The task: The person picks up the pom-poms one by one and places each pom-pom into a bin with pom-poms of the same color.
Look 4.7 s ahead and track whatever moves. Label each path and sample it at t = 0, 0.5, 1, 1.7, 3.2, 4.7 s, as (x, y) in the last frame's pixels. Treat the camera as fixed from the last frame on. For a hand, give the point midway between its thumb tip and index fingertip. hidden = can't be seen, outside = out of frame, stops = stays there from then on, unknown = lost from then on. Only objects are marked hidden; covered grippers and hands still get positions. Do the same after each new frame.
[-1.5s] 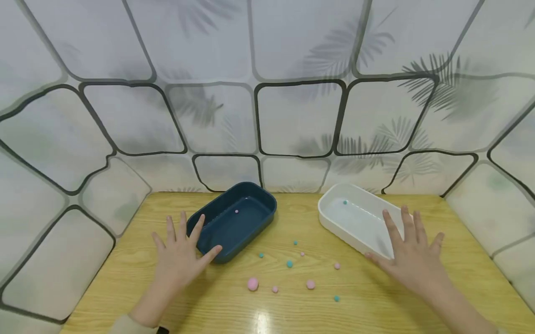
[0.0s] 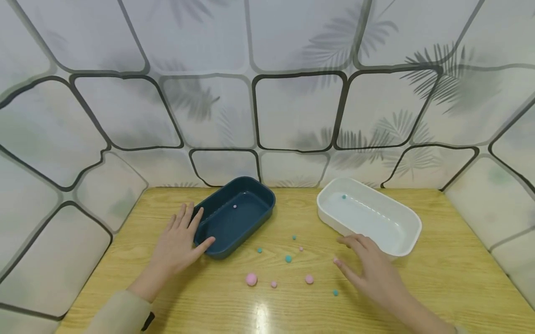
small pink pom-pom: (336, 261) (336, 261) (336, 261) (330, 256) (279, 208) hidden
right hand: (336, 250) (333, 255) (332, 262) (327, 256) (277, 208) (255, 198)

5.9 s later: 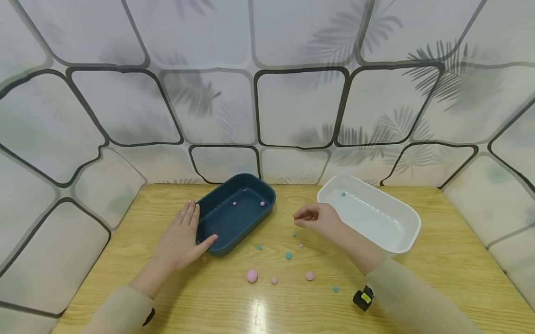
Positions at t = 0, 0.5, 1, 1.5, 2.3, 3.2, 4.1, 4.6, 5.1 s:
tiny pink pom-pom: (301, 246) (301, 246) (301, 246) (301, 245) (298, 238) (272, 205) (251, 192) (251, 196) hidden
right hand: (295, 219) (300, 238) (300, 244) (300, 246) (298, 238) (272, 204) (250, 191) stops

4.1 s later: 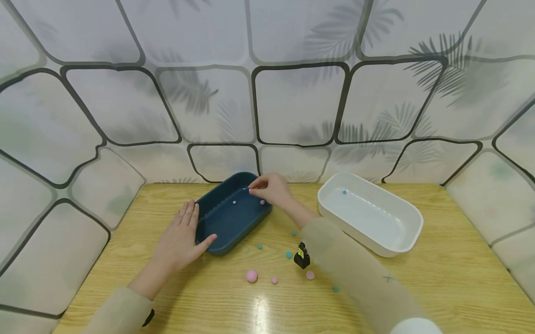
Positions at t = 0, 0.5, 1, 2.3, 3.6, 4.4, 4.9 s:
tiny pink pom-pom: (250, 191) (250, 195) hidden (267, 205) stops
right hand: (249, 190) (250, 194) (251, 193) (277, 211) (309, 259) (306, 274) (306, 273)

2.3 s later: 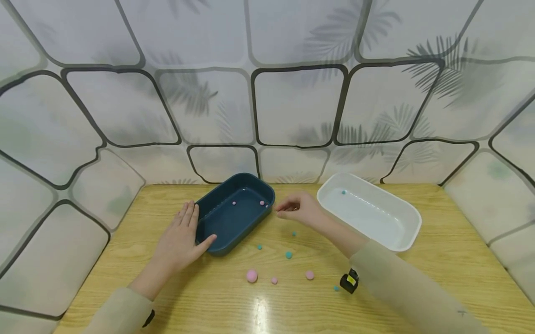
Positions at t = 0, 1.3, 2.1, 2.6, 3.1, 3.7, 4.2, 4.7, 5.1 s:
medium pink pom-pom: (309, 275) (309, 275) (309, 275) (308, 273) (305, 261) (284, 230) (267, 210) (251, 196) (245, 197)
right hand: (277, 212) (309, 259) (306, 274) (306, 273) (302, 260) (282, 230) (265, 210) (250, 196) (243, 196)

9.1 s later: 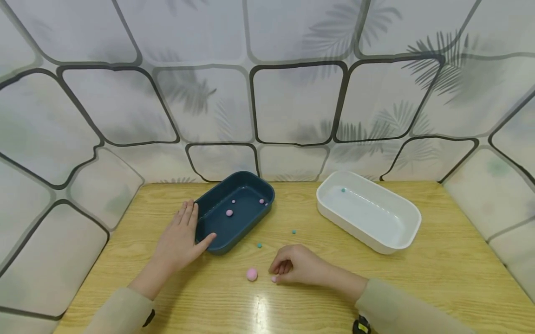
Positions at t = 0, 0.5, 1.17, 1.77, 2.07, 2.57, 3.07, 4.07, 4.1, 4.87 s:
small pink pom-pom: (274, 278) (274, 278) (275, 264) (270, 231) (263, 215) (253, 197) (249, 190) (244, 202) stops
right hand: (271, 277) (272, 279) (274, 265) (268, 231) (261, 216) (252, 198) (248, 190) stops

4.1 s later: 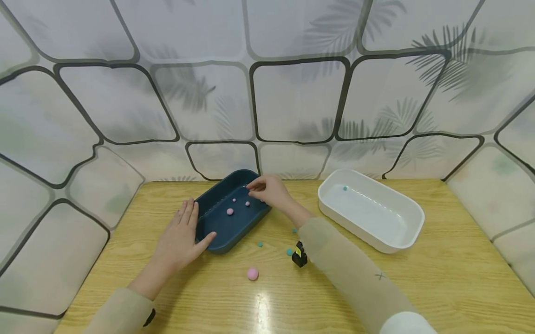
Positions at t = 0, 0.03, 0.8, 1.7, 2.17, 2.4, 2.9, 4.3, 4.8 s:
right hand: (248, 191) (248, 190) (251, 191) (247, 218) (247, 236) (249, 244) (249, 258) (251, 277) (250, 276)

